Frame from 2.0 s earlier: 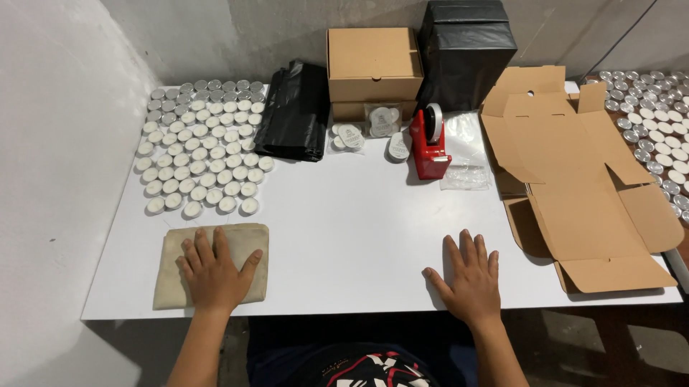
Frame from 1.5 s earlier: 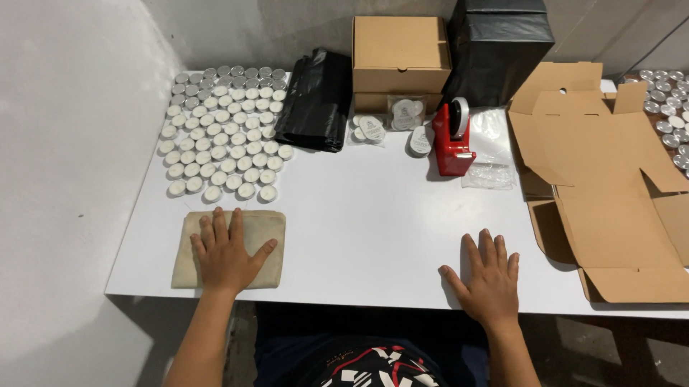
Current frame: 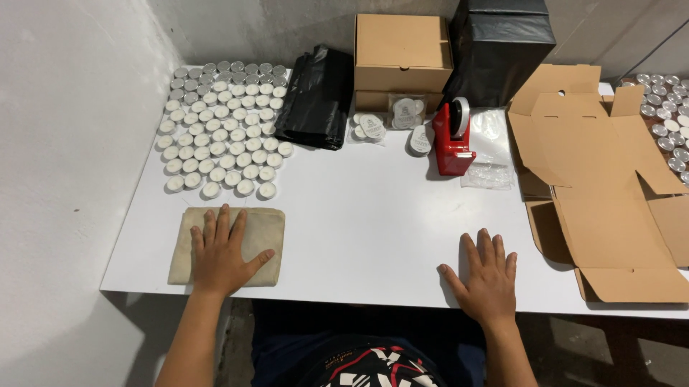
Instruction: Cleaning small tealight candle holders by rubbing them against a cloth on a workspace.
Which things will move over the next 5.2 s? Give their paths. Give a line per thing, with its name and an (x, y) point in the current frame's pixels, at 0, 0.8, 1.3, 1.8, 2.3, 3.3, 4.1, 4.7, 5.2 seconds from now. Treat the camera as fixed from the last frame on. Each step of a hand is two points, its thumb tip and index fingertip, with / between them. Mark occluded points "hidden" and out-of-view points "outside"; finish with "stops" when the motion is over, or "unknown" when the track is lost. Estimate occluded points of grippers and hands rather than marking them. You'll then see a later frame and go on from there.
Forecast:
folded beige stained cloth: (227, 246) (237, 247) (364, 253) (358, 253) stops
white tealight candle in a metal cup: (266, 190) (266, 190) (266, 190) (266, 190) (277, 200) (363, 257) (360, 266) (366, 257) (380, 241)
left hand: (271, 252)/(242, 211) (284, 258)/(285, 258) (421, 304)/(409, 266) (349, 262)/(344, 239) (278, 210)/(275, 200) (365, 285)/(345, 227) (362, 288)/(345, 225) (367, 291)/(344, 225) (368, 292)/(344, 226)
right hand: (443, 268)/(465, 236) (443, 266)/(465, 235) (441, 264)/(465, 236) (371, 287)/(377, 248) (369, 288)/(376, 248) (360, 269)/(359, 247) (356, 279)/(354, 258) (363, 269)/(360, 249) (380, 254)/(379, 231)

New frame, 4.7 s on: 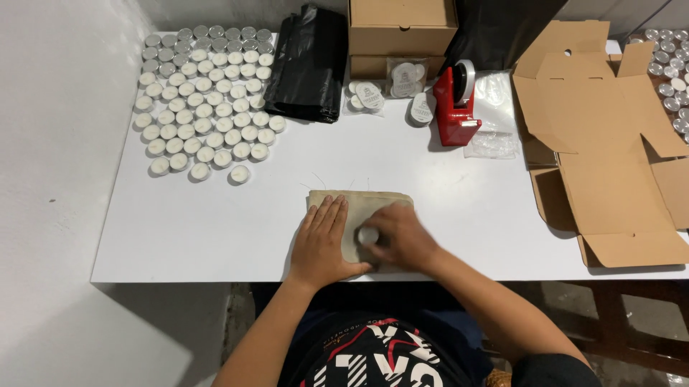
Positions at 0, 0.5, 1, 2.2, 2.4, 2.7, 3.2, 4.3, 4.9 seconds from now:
white tealight candle in a metal cup: (368, 234) (382, 217) (364, 233) (371, 205) (351, 244) (354, 245) (386, 203) (382, 209) (388, 204)
right hand: (365, 247)/(361, 226) (382, 231)/(380, 208) (364, 247)/(358, 226) (371, 217)/(370, 198) (355, 247)/(351, 227) (352, 254)/(348, 237) (386, 213)/(386, 196) (382, 221)/(379, 201) (389, 216)/(386, 195)

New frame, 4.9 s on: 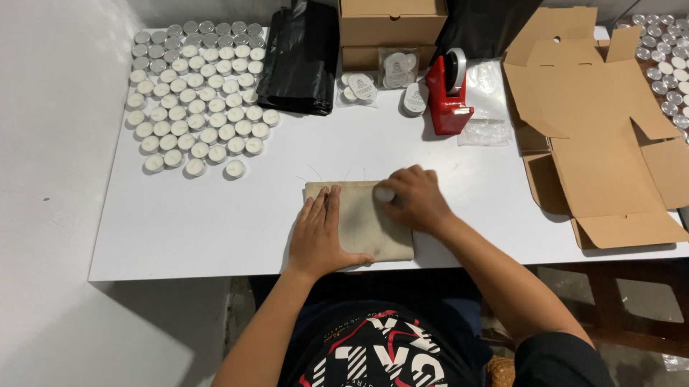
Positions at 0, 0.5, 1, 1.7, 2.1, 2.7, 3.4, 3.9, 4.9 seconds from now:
white tealight candle in a metal cup: (384, 195) (380, 202) (363, 236) (365, 234) (364, 235) (375, 209) (375, 209) (368, 221) (368, 214)
right hand: (386, 207)/(382, 186) (381, 215)/(376, 193) (364, 248)/(357, 228) (365, 246)/(360, 227) (364, 247)/(359, 227) (377, 225)/(371, 201) (378, 225)/(372, 201) (372, 234)/(364, 212) (368, 220)/(364, 201)

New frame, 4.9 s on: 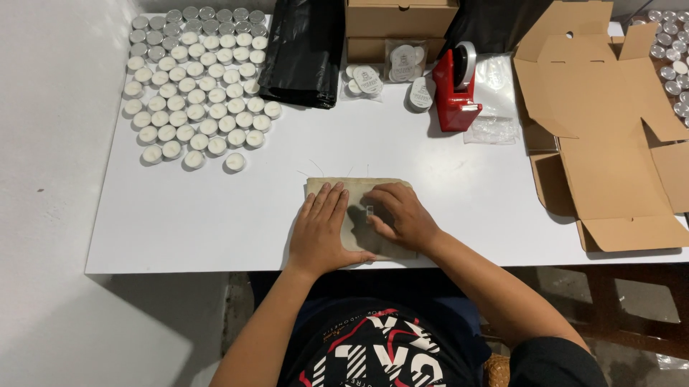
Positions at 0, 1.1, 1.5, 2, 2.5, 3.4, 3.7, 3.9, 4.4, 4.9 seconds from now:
right hand: (370, 218)/(367, 198) (368, 214)/(365, 195) (364, 227)/(363, 211) (365, 218)/(364, 199) (369, 215)/(366, 195) (369, 225)/(366, 207) (375, 213)/(374, 199) (366, 235)/(365, 225) (370, 225)/(375, 216) (370, 225)/(366, 210)

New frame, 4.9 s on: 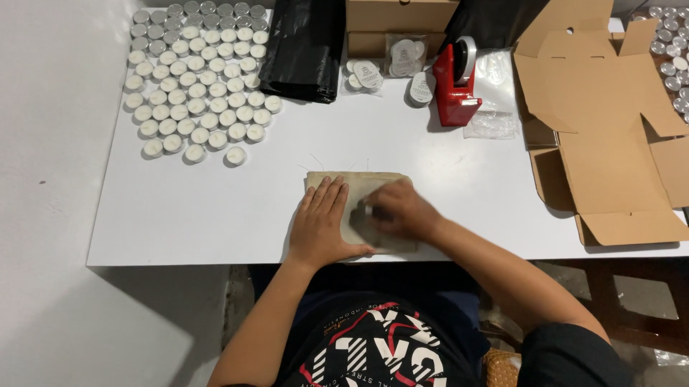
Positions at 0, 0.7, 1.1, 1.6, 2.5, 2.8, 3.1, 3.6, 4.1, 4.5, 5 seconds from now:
white tealight candle in a metal cup: (369, 210) (377, 186) (363, 212) (365, 202) (368, 203) (370, 214) (368, 200) (368, 204) (368, 203) (367, 211) (368, 211)
right hand: (370, 220)/(367, 204) (376, 195)/(375, 177) (363, 222)/(361, 203) (364, 212)/(365, 191) (369, 203)/(365, 193) (361, 221)/(368, 210) (365, 208)/(368, 195) (365, 210)/(364, 198) (367, 208)/(367, 198) (362, 220)/(364, 203) (362, 219)/(366, 204)

